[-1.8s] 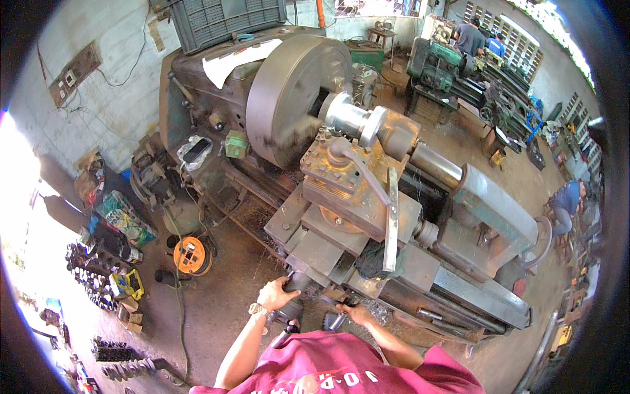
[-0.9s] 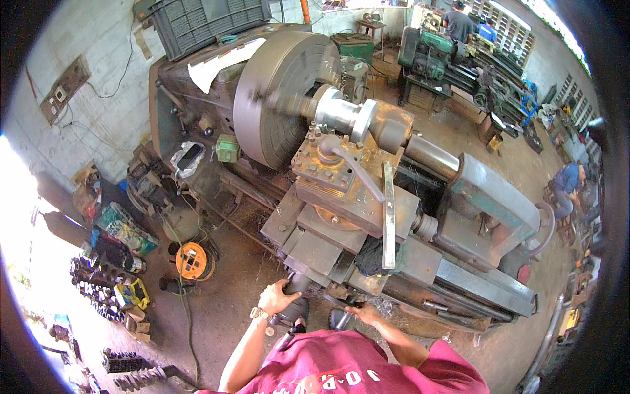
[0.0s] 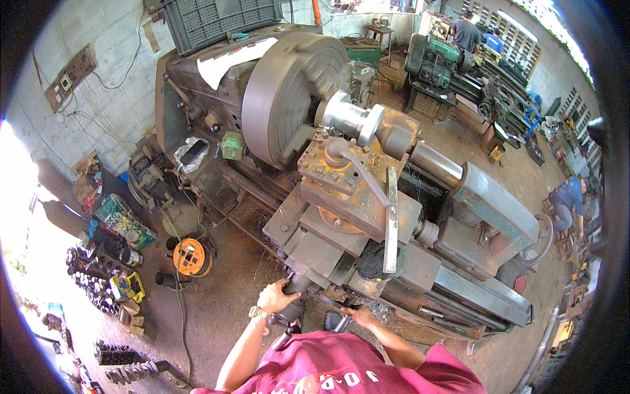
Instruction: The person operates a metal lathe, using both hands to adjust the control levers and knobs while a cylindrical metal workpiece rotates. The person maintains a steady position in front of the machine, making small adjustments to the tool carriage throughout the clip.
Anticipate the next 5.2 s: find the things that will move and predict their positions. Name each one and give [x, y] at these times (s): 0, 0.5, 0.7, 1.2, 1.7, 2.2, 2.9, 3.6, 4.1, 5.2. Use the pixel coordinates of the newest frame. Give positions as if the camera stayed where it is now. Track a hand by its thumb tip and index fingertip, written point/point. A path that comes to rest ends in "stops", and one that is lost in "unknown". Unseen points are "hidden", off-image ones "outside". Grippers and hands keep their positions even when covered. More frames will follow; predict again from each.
left hand: [300, 295]/[288, 282] [300, 295]/[287, 282] [300, 295]/[287, 282] [300, 295]/[288, 283] [300, 295]/[288, 282] [301, 296]/[288, 283] [301, 295]/[289, 283] [302, 296]/[290, 282] [302, 295]/[290, 282] [290, 272]/[288, 271]
right hand: [342, 310]/[348, 307] [341, 308]/[345, 308] [341, 308]/[344, 306] [340, 306]/[344, 306] [340, 307]/[346, 309] [338, 306]/[348, 313] [334, 308]/[344, 311] [332, 307]/[344, 310] [330, 306]/[345, 312] [343, 311]/[350, 321]

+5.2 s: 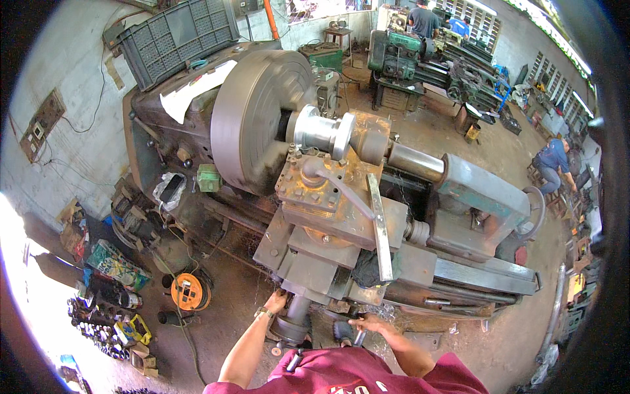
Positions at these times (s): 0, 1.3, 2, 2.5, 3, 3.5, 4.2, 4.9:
right hand: [349, 321]/[358, 329] [345, 324]/[352, 318] [346, 325]/[350, 317] [342, 323]/[351, 317] [340, 322]/[350, 317] [341, 322]/[350, 315] [339, 327]/[345, 322] [337, 328]/[346, 322]

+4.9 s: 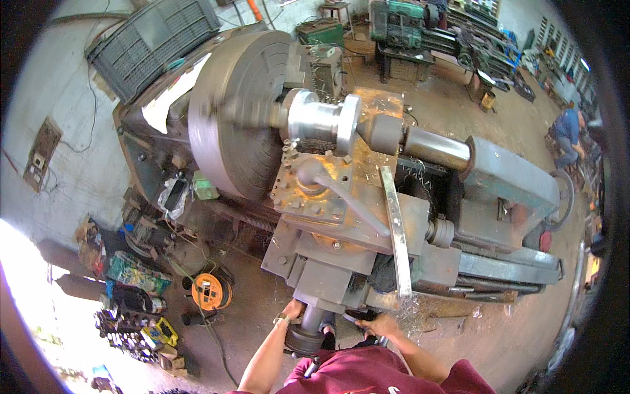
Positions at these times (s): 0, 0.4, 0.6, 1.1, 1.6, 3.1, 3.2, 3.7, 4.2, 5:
carriage handwheel with metal handle: [361, 319] [369, 321] [375, 320] [378, 323] [385, 320] [374, 319] [369, 319] [366, 320] [362, 317] [361, 316]
left hand: [305, 302]/[301, 296] [302, 307]/[299, 305] [306, 339]/[297, 322] [323, 350]/[291, 324] [323, 348]/[295, 327] [323, 346]/[294, 327] [322, 346]/[293, 327] [319, 346]/[292, 331] stops
right hand: [356, 328]/[366, 319] [366, 329]/[376, 321] [372, 326]/[380, 319] [379, 328]/[387, 321] [387, 327]/[399, 324] [370, 323]/[380, 315] [368, 321]/[379, 314] [357, 322]/[376, 318] [352, 321]/[372, 316] [351, 320]/[369, 314]

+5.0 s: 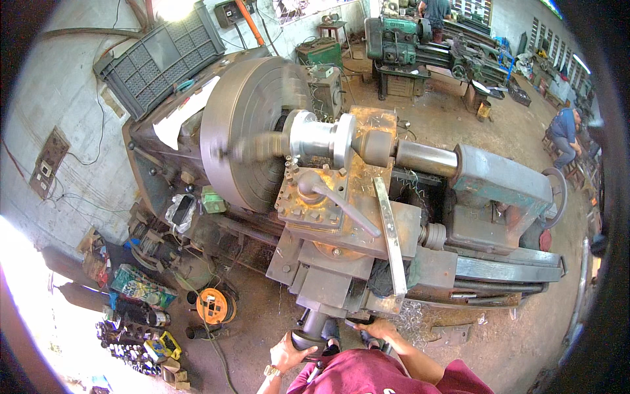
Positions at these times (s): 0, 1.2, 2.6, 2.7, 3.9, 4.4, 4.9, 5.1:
cross-slide dial with crank handle: [307, 341] [303, 346] [304, 349] [303, 349] [309, 334] [334, 333] [341, 336] [341, 336]
carriage handwheel with metal handle: [363, 324] [366, 322] [366, 324] [366, 324] [363, 339] [335, 342] [318, 349] [310, 351]
left hand: [318, 349]/[294, 335] [328, 371]/[317, 371] [310, 362]/[304, 361] [312, 361]/[306, 360] [312, 349]/[303, 349] [333, 353]/[325, 349] [274, 341]/[275, 341] [263, 337]/[263, 339]
right hand: [354, 328]/[372, 322] [353, 328]/[371, 321] [355, 330]/[374, 328] [355, 330]/[374, 326] [362, 321]/[375, 320] [383, 321]/[387, 317] [377, 341]/[396, 327] [369, 342]/[381, 335]

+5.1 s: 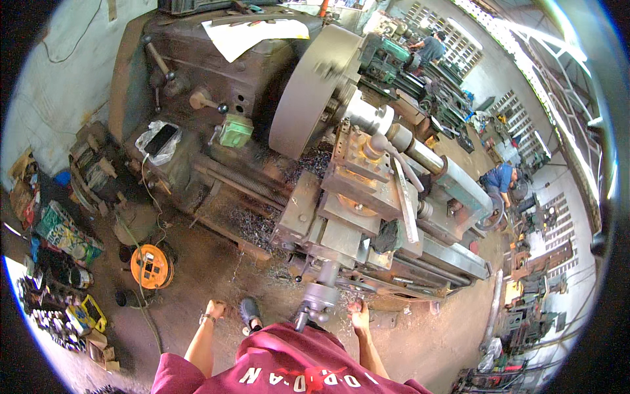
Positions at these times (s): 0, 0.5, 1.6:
left hand: [225, 304]/[225, 307] [243, 322]/[244, 320] [237, 319]/[238, 318]
right hand: [350, 303]/[355, 299] [311, 292]/[334, 281] [311, 289]/[336, 278]

